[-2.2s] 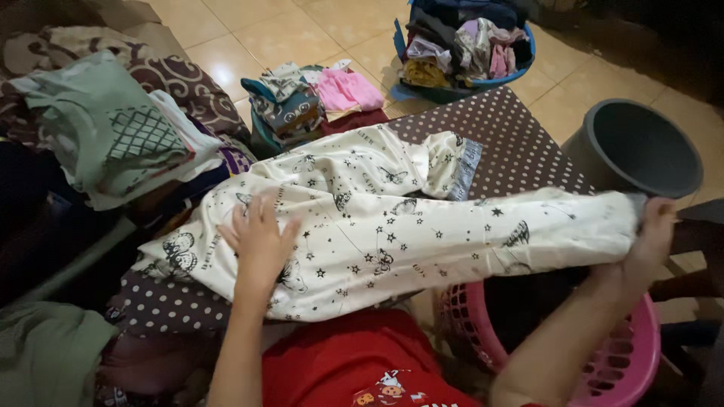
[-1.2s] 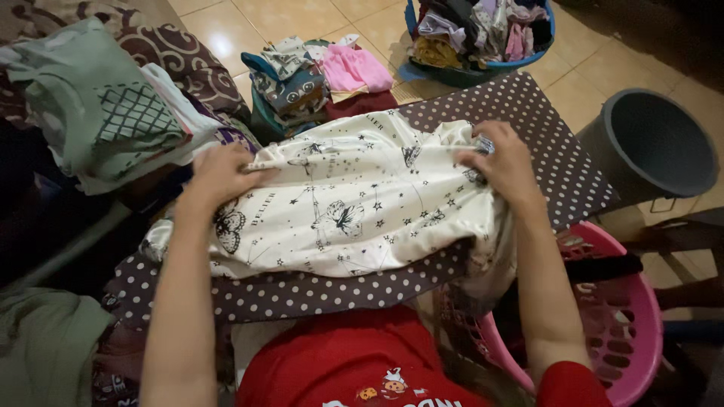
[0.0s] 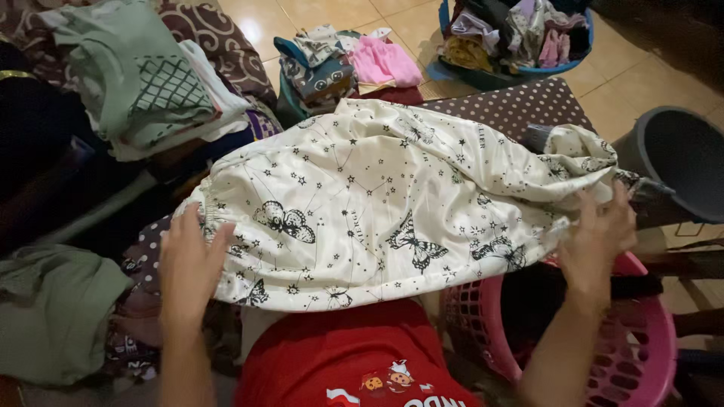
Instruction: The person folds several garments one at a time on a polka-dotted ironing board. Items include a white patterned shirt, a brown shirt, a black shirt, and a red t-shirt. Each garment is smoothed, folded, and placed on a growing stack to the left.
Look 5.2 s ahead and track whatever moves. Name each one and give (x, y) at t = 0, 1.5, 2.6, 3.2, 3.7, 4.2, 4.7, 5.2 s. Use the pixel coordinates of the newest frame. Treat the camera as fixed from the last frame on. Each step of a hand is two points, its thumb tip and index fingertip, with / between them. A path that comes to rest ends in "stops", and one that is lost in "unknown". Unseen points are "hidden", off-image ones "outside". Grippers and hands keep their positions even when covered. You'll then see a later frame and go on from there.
white butterfly-print pants: (373, 209) (362, 220) (367, 222) (360, 244) (337, 272) (301, 197) (347, 194) (361, 204)
left hand: (231, 225)/(198, 210) (221, 243)/(208, 242) (202, 244)/(158, 210) (211, 236)/(226, 203) (137, 233)/(150, 228) (65, 217)/(71, 200) (166, 277)/(181, 257) (190, 266)/(197, 240)
right hand: (578, 229)/(576, 193) (347, 179)/(351, 156) (334, 192)/(320, 175) (397, 284)/(384, 270) (515, 282)/(509, 255) (550, 181)/(551, 140) (570, 215)/(569, 193) (531, 140)/(545, 138)

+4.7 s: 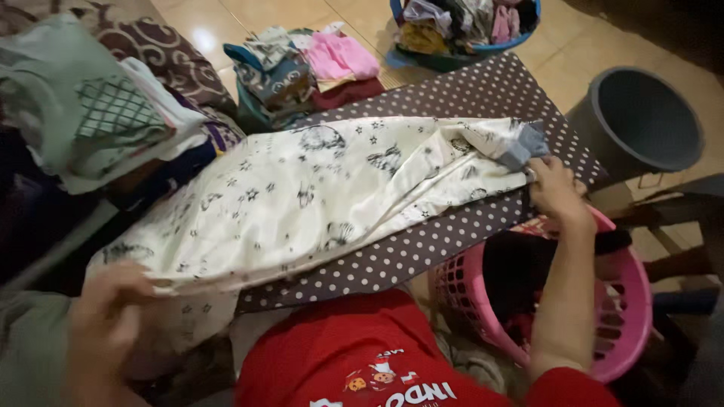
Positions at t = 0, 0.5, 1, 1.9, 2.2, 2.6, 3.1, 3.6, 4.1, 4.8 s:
white butterfly-print pants: (311, 198) (325, 206) (333, 188) (300, 191) (254, 177) (338, 204) (354, 111) (370, 196) (333, 195) (373, 226)
left hand: (128, 307)/(140, 285) (153, 292)/(157, 264) (115, 297)/(122, 278) (82, 270)/(88, 233) (87, 253)/(88, 227) (238, 281)/(264, 252) (179, 255)/(189, 218) (337, 293)/(349, 284) (342, 299)/(356, 286) (368, 249)/(355, 205)
right hand: (535, 190)/(531, 169) (487, 122)/(501, 118) (581, 126)/(576, 115) (357, 209)/(337, 207) (469, 124)/(485, 97) (557, 157)/(576, 138) (590, 82)/(623, 44) (535, 124)/(546, 88) (335, 239)/(316, 229) (515, 199)/(514, 193)

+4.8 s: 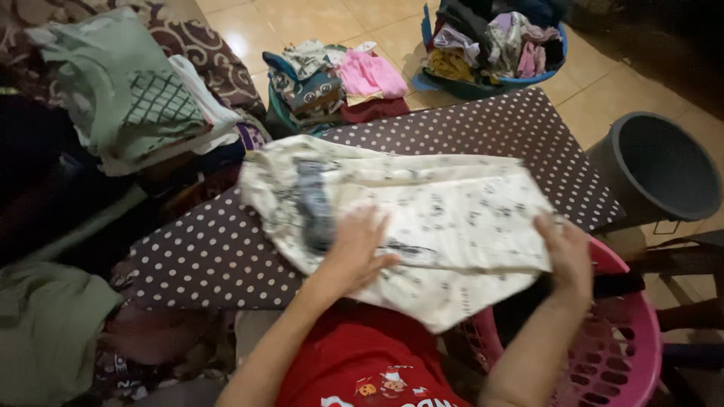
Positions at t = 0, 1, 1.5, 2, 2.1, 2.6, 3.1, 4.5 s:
white butterfly-print pants: (396, 232) (357, 207) (349, 234) (283, 233) (274, 241) (245, 229) (245, 212) (282, 225)
left hand: (392, 252)/(383, 209) (271, 204)/(271, 199) (313, 213)/(263, 184) (245, 233)/(205, 215) (235, 237)/(175, 214) (212, 245)/(185, 201) (192, 243)/(182, 210) (269, 216)/(255, 202)
right hand: (536, 218)/(534, 213) (338, 203)/(325, 176) (399, 216)/(412, 188) (347, 190)/(349, 150) (338, 191)/(341, 157) (323, 205)/(309, 160) (338, 181)/(326, 161) (291, 248)/(271, 221)

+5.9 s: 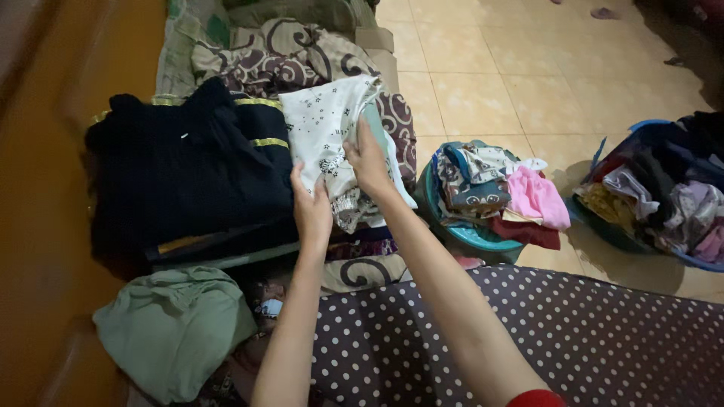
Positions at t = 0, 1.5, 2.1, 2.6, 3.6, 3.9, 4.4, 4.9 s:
white butterfly-print pants: (331, 141) (355, 147) stops
dark brown garment: outside outside outside outside (610, 277) (529, 343) (520, 324) (475, 314)
left hand: (320, 183)/(301, 165) (497, 323)/(499, 282) outside/(669, 377) outside/(683, 383) (593, 305)/(590, 272) (437, 328)/(479, 282) (457, 265)/(438, 230) (340, 273)/(304, 261)
right hand: (343, 143)/(360, 111) (506, 292)/(515, 270) outside outside outside outside/(653, 381) outside/(679, 390) (654, 389)/(672, 362)

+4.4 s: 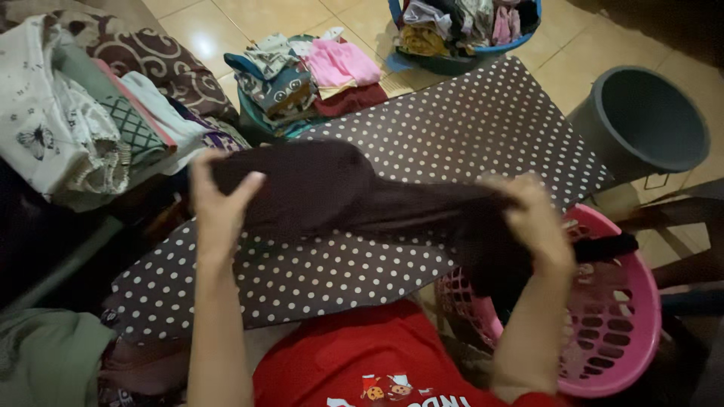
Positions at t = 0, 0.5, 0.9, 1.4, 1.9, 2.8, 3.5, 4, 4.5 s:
dark brown garment: (356, 198) (327, 211) (323, 213) (324, 218) (322, 212) (317, 211) (276, 239) (294, 214) (273, 233)
left hand: (263, 177)/(228, 154) (159, 247)/(123, 257) (175, 268)/(112, 265) (189, 291)/(148, 268) (116, 216)/(83, 217) (89, 289)/(83, 308) (64, 337)/(6, 335) (63, 282)/(48, 274) (57, 281)/(48, 261)
right hand: (515, 214)/(484, 179) (475, 189)/(483, 161) (493, 192)/(492, 178) (451, 121)/(456, 126) (514, 133)/(511, 130) (494, 219)/(488, 211) (333, 187)/(317, 177) (533, 82)/(519, 64) (440, 247)/(430, 205)

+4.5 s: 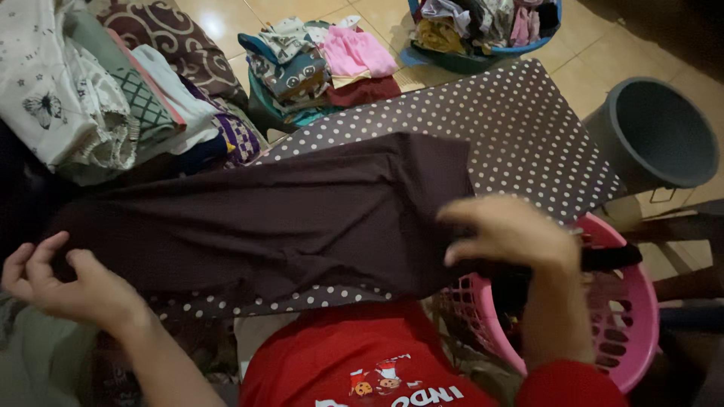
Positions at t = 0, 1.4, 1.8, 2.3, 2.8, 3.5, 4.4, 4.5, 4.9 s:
dark brown garment: (288, 226) (301, 216) (295, 225) (269, 234) (264, 234) (265, 249) (237, 232) (239, 229) (222, 235)
left hand: (75, 262)/(68, 241) (135, 257)/(93, 262) (141, 251)/(98, 247) (157, 246)/(99, 236) (220, 201)/(184, 180) (234, 222)/(230, 184) (203, 241)/(189, 213) (206, 235)/(189, 208) (192, 244)/(165, 224)
right hand: (457, 249)/(447, 206) (482, 189)/(490, 152) (436, 146)/(452, 120) (373, 230)/(396, 166) (324, 255)/(289, 234) (290, 256)/(269, 231) (222, 257)/(208, 238) (229, 255)/(219, 244) (235, 229)/(233, 220)

